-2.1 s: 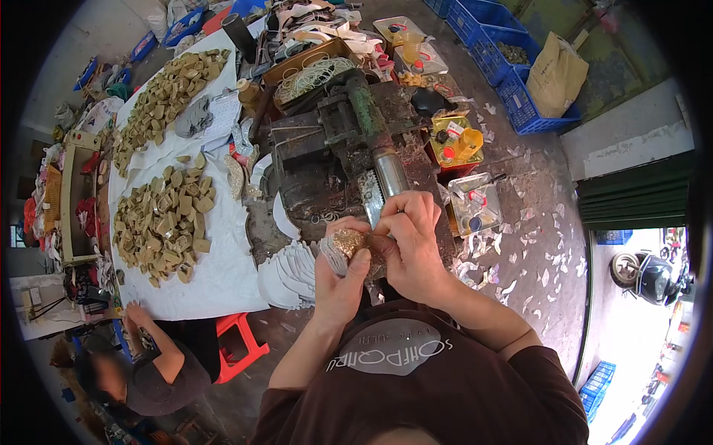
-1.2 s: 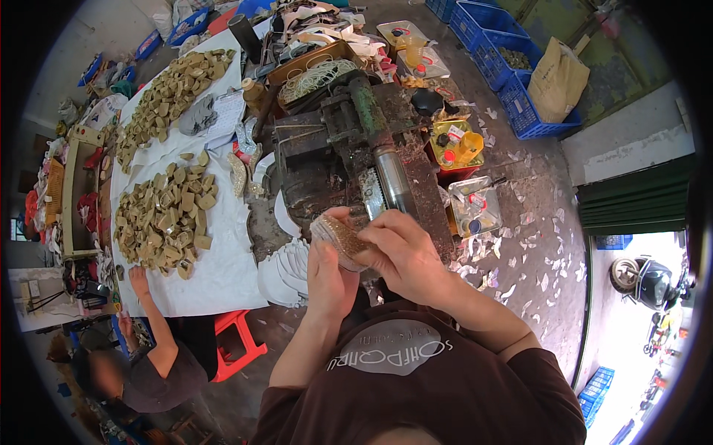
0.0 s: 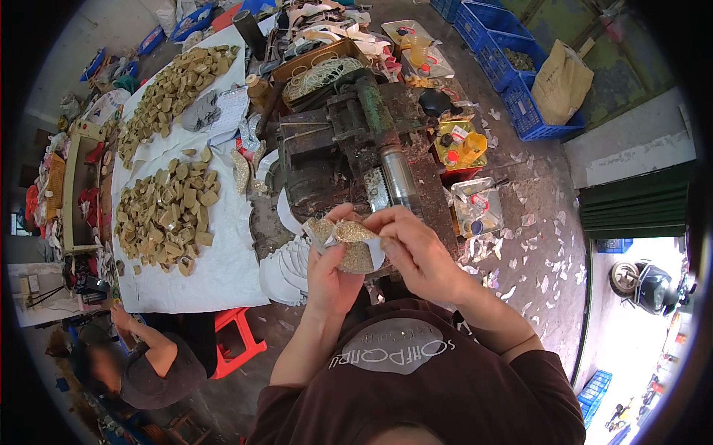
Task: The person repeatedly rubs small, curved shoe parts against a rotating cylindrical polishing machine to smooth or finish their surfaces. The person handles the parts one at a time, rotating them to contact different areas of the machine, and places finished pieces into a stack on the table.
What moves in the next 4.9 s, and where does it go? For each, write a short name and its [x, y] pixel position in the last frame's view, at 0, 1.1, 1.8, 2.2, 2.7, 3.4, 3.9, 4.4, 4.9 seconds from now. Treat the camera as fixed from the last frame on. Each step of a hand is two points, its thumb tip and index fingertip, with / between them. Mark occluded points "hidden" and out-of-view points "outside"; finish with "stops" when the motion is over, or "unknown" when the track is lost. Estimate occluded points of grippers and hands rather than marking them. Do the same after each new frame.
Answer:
bunch of curved gold and white shoe parts: [345, 248] [383, 255] [260, 311] [322, 265] [371, 251] [261, 294] [320, 267] [349, 246] [385, 244]
curved gold shoe part: [356, 231] [435, 219] hidden hidden hidden hidden hidden hidden hidden
left hand: [336, 238]/[347, 206] [379, 266]/[387, 231] [274, 315]/[280, 298] [336, 272]/[330, 237] [372, 261]/[377, 230] [260, 303]/[261, 281] [308, 274]/[317, 241] [360, 250]/[346, 220] [393, 256]/[391, 224]
right hand: [381, 248]/[379, 243] [435, 210]/[433, 199] [438, 190]/[443, 164] [344, 271]/[343, 253] [455, 201]/[453, 197] outside [344, 277]/[336, 254] [366, 251]/[372, 241] [431, 208]/[432, 205]

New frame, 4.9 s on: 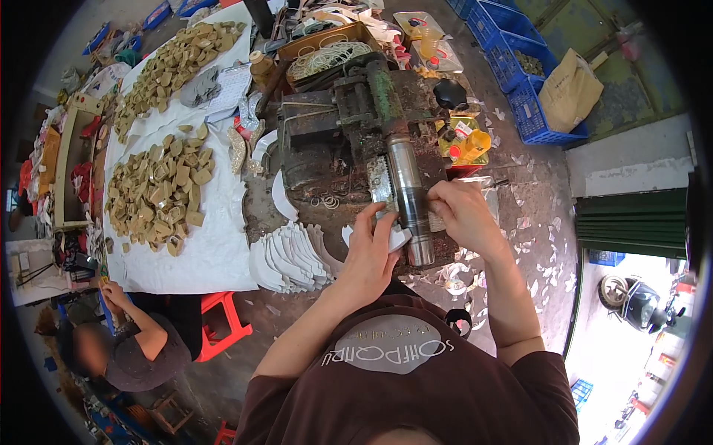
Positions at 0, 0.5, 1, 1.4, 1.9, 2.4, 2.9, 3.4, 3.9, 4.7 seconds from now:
bunch of curved gold and white shoe parts: [384, 237] [249, 276] [313, 253] [336, 233] [383, 233] [251, 286] [347, 249] [344, 234] [294, 250] [329, 244]
curved gold shoe part: hidden hidden hidden [377, 226] [435, 213] hidden hidden hidden hidden hidden
curved gold shoe part: hidden hidden hidden hidden hidden hidden hidden [449, 196] [335, 227] hidden
left hand: [391, 251]/[392, 217] [253, 284]/[250, 262] [314, 260]/[318, 229] [347, 231]/[343, 209] [387, 246]/[390, 215] [261, 297]/[264, 279] [364, 259]/[363, 222] [353, 242]/[350, 214] [302, 255]/[300, 232] [336, 249]/[345, 214]
right hand: [435, 204]/[436, 200] [449, 184]/[451, 173] [360, 249]/[360, 233] [389, 230]/[397, 221] [438, 197]/[437, 192] [439, 194]/[442, 184] [364, 252]/[361, 239] [461, 193]/[460, 188] [440, 193]/[442, 181] [354, 252]/[353, 234]

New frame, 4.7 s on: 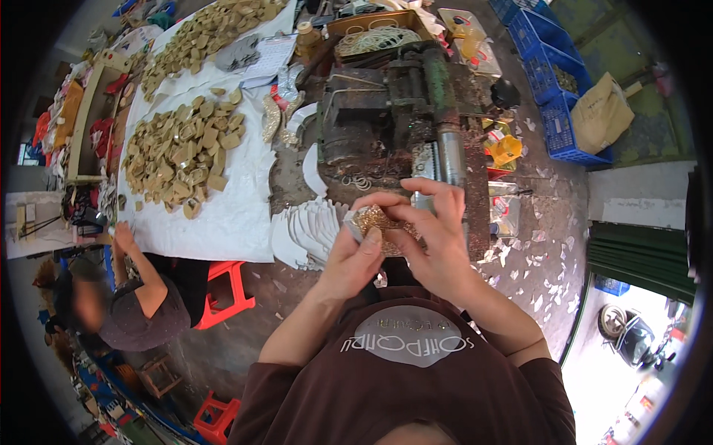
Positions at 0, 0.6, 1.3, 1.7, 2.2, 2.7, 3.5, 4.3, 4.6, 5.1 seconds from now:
bunch of curved gold and white shoe parts: [370, 221] [417, 225] [285, 262] [366, 234] [354, 198] [363, 217] [375, 220] [376, 196] [422, 226] [273, 226]
curved gold shoe part: hidden hidden hidden hidden [494, 183] [404, 212] hidden hidden hidden hidden
curved gold shoe part: hidden hidden hidden hidden hidden hidden hidden [463, 194] [476, 209] [297, 202]
left hand: [379, 227]/[391, 193] [413, 235]/[421, 200] [285, 274]/[296, 254] [377, 244]/[382, 208] [372, 204]/[369, 186] [370, 223]/[374, 204] [388, 231]/[400, 202] [378, 185]/[375, 163] [418, 232]/[425, 203] [282, 233]/[284, 211]
right hand: [392, 233]/[396, 214] [490, 199]/[493, 199] [480, 186]/[481, 177] [407, 235]/[404, 218] [510, 186]/[512, 180] [481, 190]/[483, 177] [393, 231]/[398, 212] [465, 205]/[475, 199] [490, 206]/[487, 201] [487, 185]/[491, 178]

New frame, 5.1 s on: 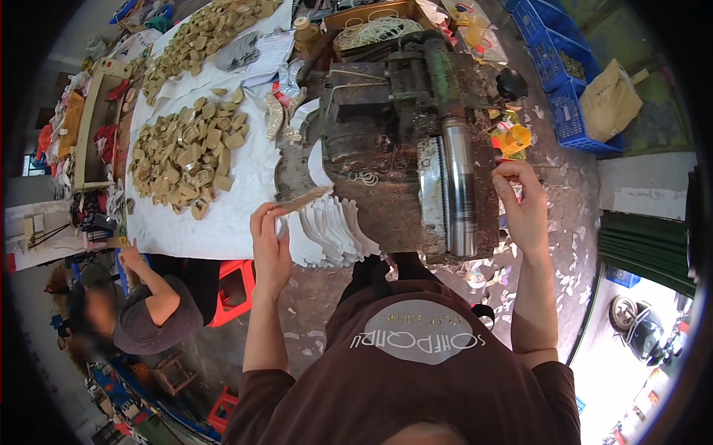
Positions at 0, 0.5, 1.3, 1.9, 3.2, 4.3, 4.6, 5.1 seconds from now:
bunch of curved gold and white shoe parts: [278, 227] [326, 242] [383, 205] [289, 228] [436, 222] [382, 213] [380, 203] [420, 213]
curved gold shoe part: hidden hidden [497, 182] [308, 201] hidden hidden hidden hidden
curved gold shoe part: hidden hidden hidden hidden hidden hidden [439, 187] [479, 197]
left hand: [287, 233]/[288, 212] [332, 256]/[337, 236] [395, 213]/[394, 194] [293, 236]/[298, 215] [427, 227]/[432, 201] [389, 224]/[402, 192] [390, 201]/[393, 185] [415, 222]/[421, 202]
right hand: [495, 179]/[499, 172] [467, 195]/[470, 179] [511, 184]/[513, 181] [485, 183]/[491, 173] [492, 193]/[492, 189] [402, 227]/[406, 210] [458, 205]/[462, 200] [484, 184]/[486, 176]

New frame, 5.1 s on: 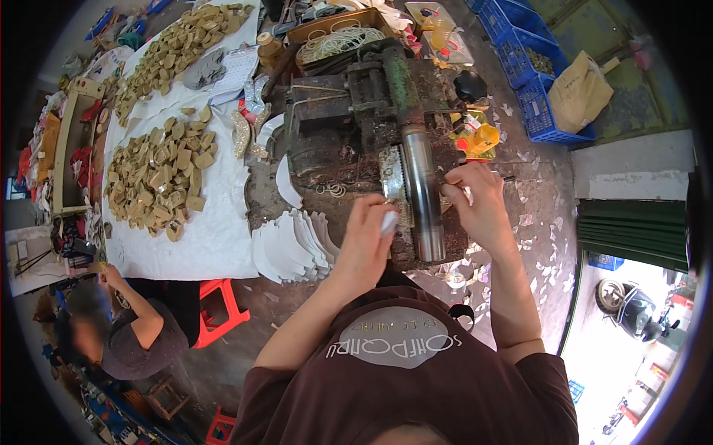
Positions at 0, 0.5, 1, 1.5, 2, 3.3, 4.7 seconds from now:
bunch of curved gold and white shoe parts: [388, 221] [298, 262] [362, 218] [370, 215] [369, 222] [371, 226] [319, 245]
left hand: [383, 231]/[388, 210] [298, 274]/[307, 256] [353, 234]/[375, 197] [373, 224]/[379, 192] [375, 228]/[376, 204] [374, 237]/[391, 202] [326, 256]/[331, 236]
right hand: [450, 188]/[452, 180] [449, 182]/[453, 171] [375, 234]/[377, 224] [382, 230]/[390, 221] [481, 193]/[472, 188] [386, 233]/[391, 223] [437, 199]/[440, 187]

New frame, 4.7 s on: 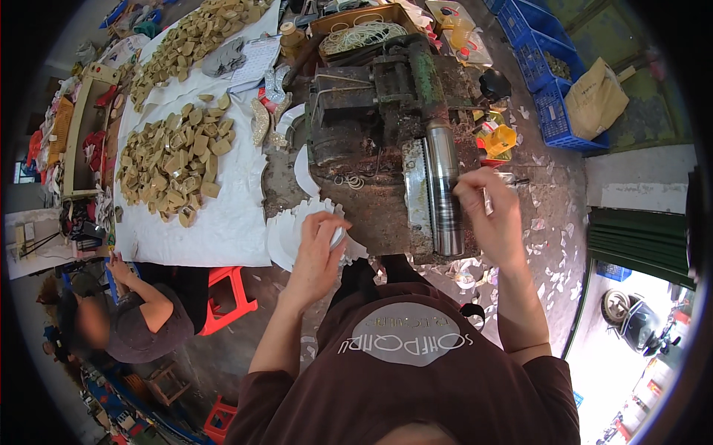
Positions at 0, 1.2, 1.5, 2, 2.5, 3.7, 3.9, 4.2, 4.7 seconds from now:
bunch of curved gold and white shoe parts: [335, 236] [401, 214] [286, 225] [373, 230] [358, 192] [332, 230] [382, 203] [375, 200] [411, 213]
curved gold shoe part: hidden [411, 189] [308, 197] hidden hidden hidden hidden hidden hidden
curved gold shoe part: hidden hidden hidden hidden hidden hidden hidden [424, 196] [467, 196]
left hand: [342, 248]/[348, 228] [398, 222]/[405, 205] [289, 234]/[293, 217] [372, 225]/[386, 199] [383, 194]/[382, 187] [342, 231]/[351, 217] [382, 215]/[406, 190] [391, 200]/[390, 186] [408, 221]/[414, 202]
right hand: [457, 194]/[460, 182] [469, 188]/[471, 181] [469, 186]/[474, 178] [408, 227]/[412, 208] [479, 195]/[486, 190] [424, 218]/[426, 200] [397, 229]/[395, 209] [439, 215]/[447, 209] [473, 186]/[474, 179]

